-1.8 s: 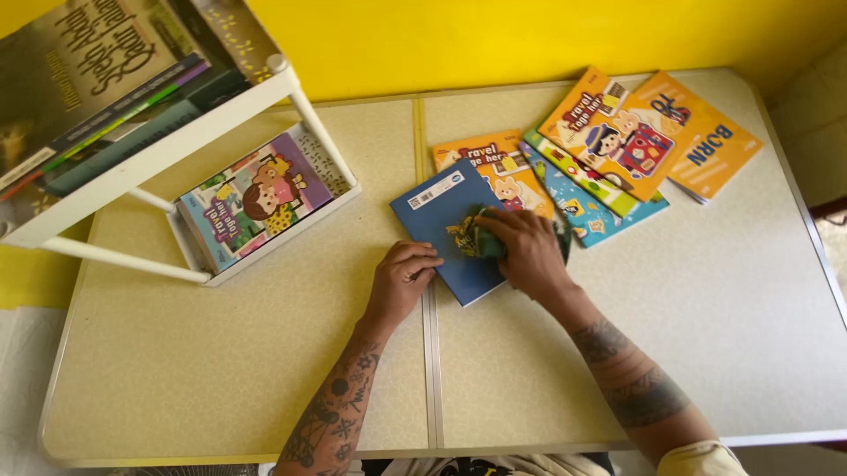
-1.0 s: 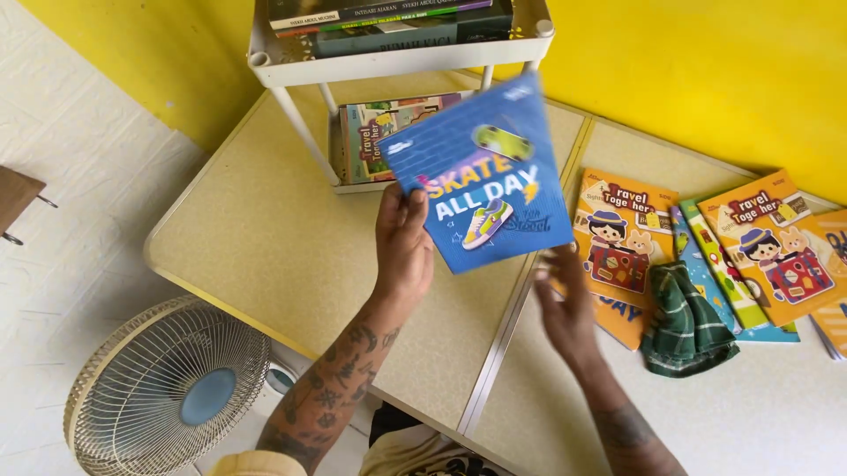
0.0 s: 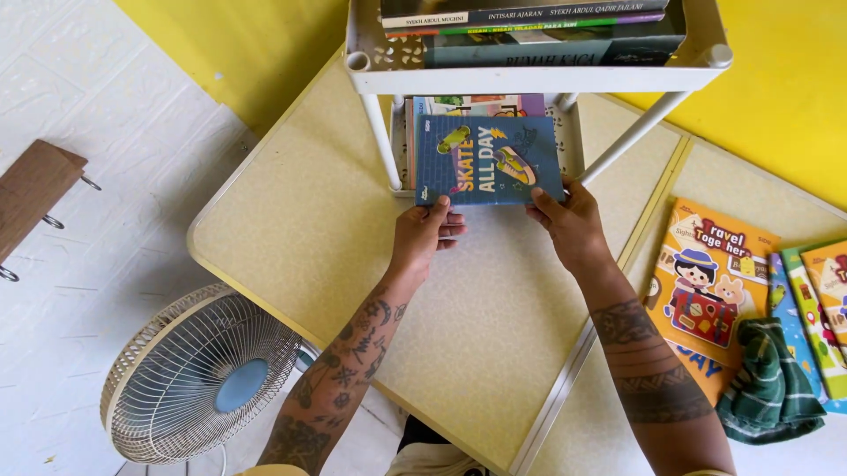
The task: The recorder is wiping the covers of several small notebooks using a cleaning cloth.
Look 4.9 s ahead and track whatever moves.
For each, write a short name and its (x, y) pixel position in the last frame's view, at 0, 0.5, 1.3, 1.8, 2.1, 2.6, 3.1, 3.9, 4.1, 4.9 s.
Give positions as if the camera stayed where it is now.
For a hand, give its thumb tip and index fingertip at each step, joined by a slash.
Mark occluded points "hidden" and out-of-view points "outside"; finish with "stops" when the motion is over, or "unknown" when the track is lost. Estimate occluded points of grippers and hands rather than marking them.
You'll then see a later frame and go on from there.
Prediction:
blue Skate All Day notebook: (487, 160) (460, 148) stops
green plaid cleaning cloth: (770, 386) (770, 386) (827, 380) outside outside outside (699, 315) (627, 294) (636, 255) (643, 252)
teal and purple patterned notebook: (797, 331) (797, 331) (797, 331) (835, 365) (810, 345) (811, 327) (644, 313) (659, 320) (655, 322) (652, 320)
left hand: (445, 199)/(454, 215) (431, 190)/(442, 212) (736, 317)/(714, 292) (823, 278)/(813, 283) (794, 276)/(778, 280) (752, 288)/(750, 277) (600, 260)/(600, 252) (599, 265)/(606, 246) (600, 264)/(609, 246) (594, 262)/(603, 251)
right hand: (542, 187)/(538, 179) (551, 206)/(547, 197) (810, 383)/outside outside outside outside (686, 340)/(729, 298) (631, 315)/(649, 277) (635, 272)/(656, 244) (640, 268)/(667, 237)

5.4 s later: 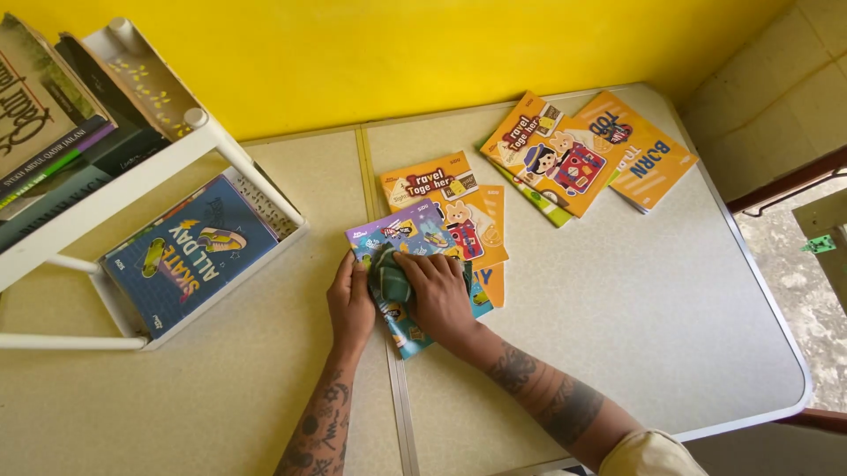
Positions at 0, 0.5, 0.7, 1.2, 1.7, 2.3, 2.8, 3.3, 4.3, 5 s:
green plaid cleaning cloth: (389, 276) (379, 219) (388, 256) (372, 237) (390, 272) (390, 238) (389, 235) (393, 261) (393, 270) (392, 271)
right hand: (413, 287)/(397, 251) (393, 231)/(381, 202) (402, 264)/(388, 233) (388, 247)/(370, 216) (415, 278)/(392, 243) (405, 252)/(393, 219) (404, 247)/(391, 215) (407, 274)/(397, 239) (413, 277)/(394, 243) (410, 280)/(394, 248)

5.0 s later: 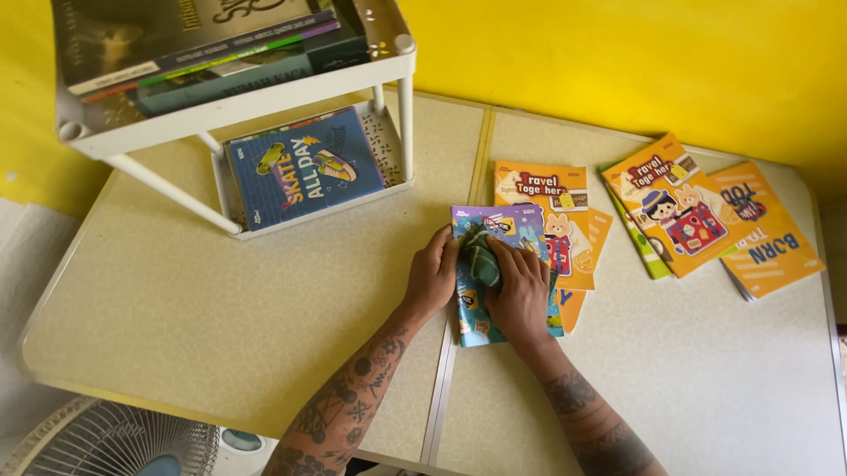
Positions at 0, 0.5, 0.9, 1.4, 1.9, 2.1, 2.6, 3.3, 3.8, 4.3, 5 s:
green plaid cleaning cloth: (480, 259) (494, 211) (487, 241) (489, 216) (483, 243) (488, 214) (481, 246) (480, 237) (492, 208) (488, 252) (493, 244)
right hand: (493, 274)/(492, 238) (498, 231)/(506, 193) (494, 261)/(498, 222) (498, 233)/(502, 197) (497, 260)/(493, 225) (496, 233)/(497, 198) (491, 262)/(493, 224) (489, 252)/(494, 217) (498, 225)/(507, 194) (496, 269)/(501, 230) (492, 271)/(511, 228)

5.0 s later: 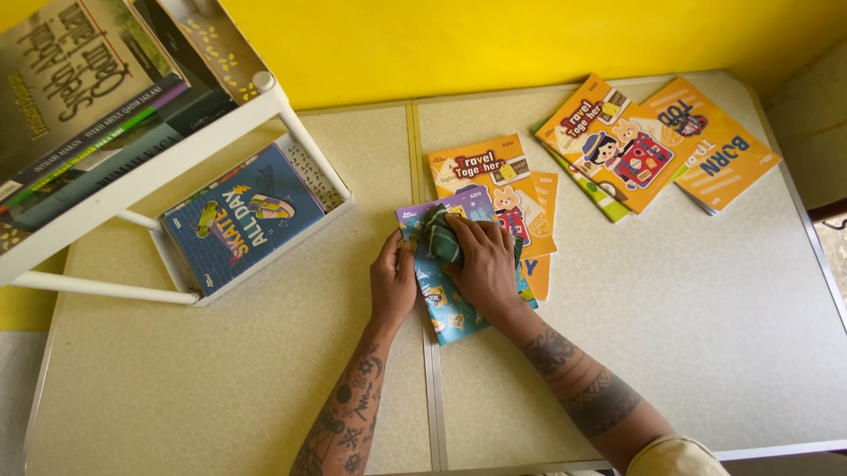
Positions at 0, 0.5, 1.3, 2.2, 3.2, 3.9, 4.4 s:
green plaid cleaning cloth: (441, 237) (438, 218) (433, 214) (435, 221) (433, 242) (445, 240) (496, 210)
left hand: (407, 246)/(411, 230) (407, 246)/(409, 230) (407, 245)/(408, 232) (406, 244)/(411, 236) (404, 243)/(411, 234) (385, 229)/(418, 232) (429, 229)/(438, 224)
right hand: (448, 263)/(453, 217) (455, 237)/(450, 195) (444, 230)/(441, 193) (445, 234)/(439, 201) (447, 259)/(441, 220) (462, 259)/(451, 216) (496, 225)/(497, 190)

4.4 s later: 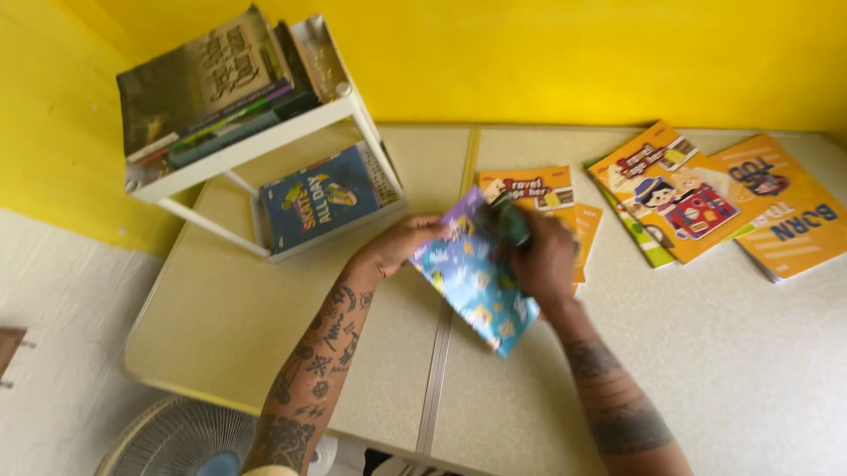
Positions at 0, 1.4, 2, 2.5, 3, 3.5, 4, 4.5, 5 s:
green plaid cleaning cloth: (510, 223) (495, 231) (496, 230) (507, 223) (483, 236) (509, 223) (502, 227) (475, 240) (509, 224)
teal and purple patterned notebook: (476, 271) (532, 251) (513, 256) (505, 251) stops
left hand: (448, 230)/(460, 230) (482, 263)/(492, 237) (466, 267)/(472, 250) (464, 266)/(468, 251) (464, 265)/(466, 247) (463, 265)/(466, 252) (462, 265)/(465, 248) (462, 267)/(464, 238) (466, 268)/(468, 248)
right hand: (508, 238)/(513, 205) (500, 246)/(503, 211) (506, 250)/(505, 210) (511, 243)/(513, 204) (485, 256)/(492, 217) (511, 243)/(519, 204) (503, 243)/(509, 207) (475, 258)/(484, 218) (509, 249)/(518, 206)

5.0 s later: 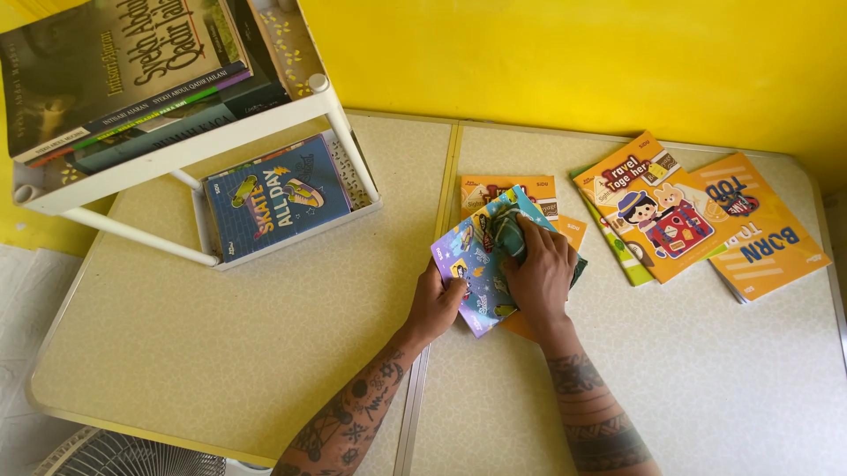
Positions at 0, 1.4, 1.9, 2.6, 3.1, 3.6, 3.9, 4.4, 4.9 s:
green plaid cleaning cloth: (510, 234) (499, 239) (509, 234) (520, 232) (475, 249) (481, 259) (485, 228) (470, 254) (487, 223)
right hand: (508, 260)/(520, 215) (508, 261)/(510, 219) (509, 256)/(518, 216) (521, 250)/(530, 215) (477, 269)/(485, 229) (481, 276)/(493, 238) (492, 245)/(498, 212) (470, 270)/(481, 233) (499, 241)/(503, 207)

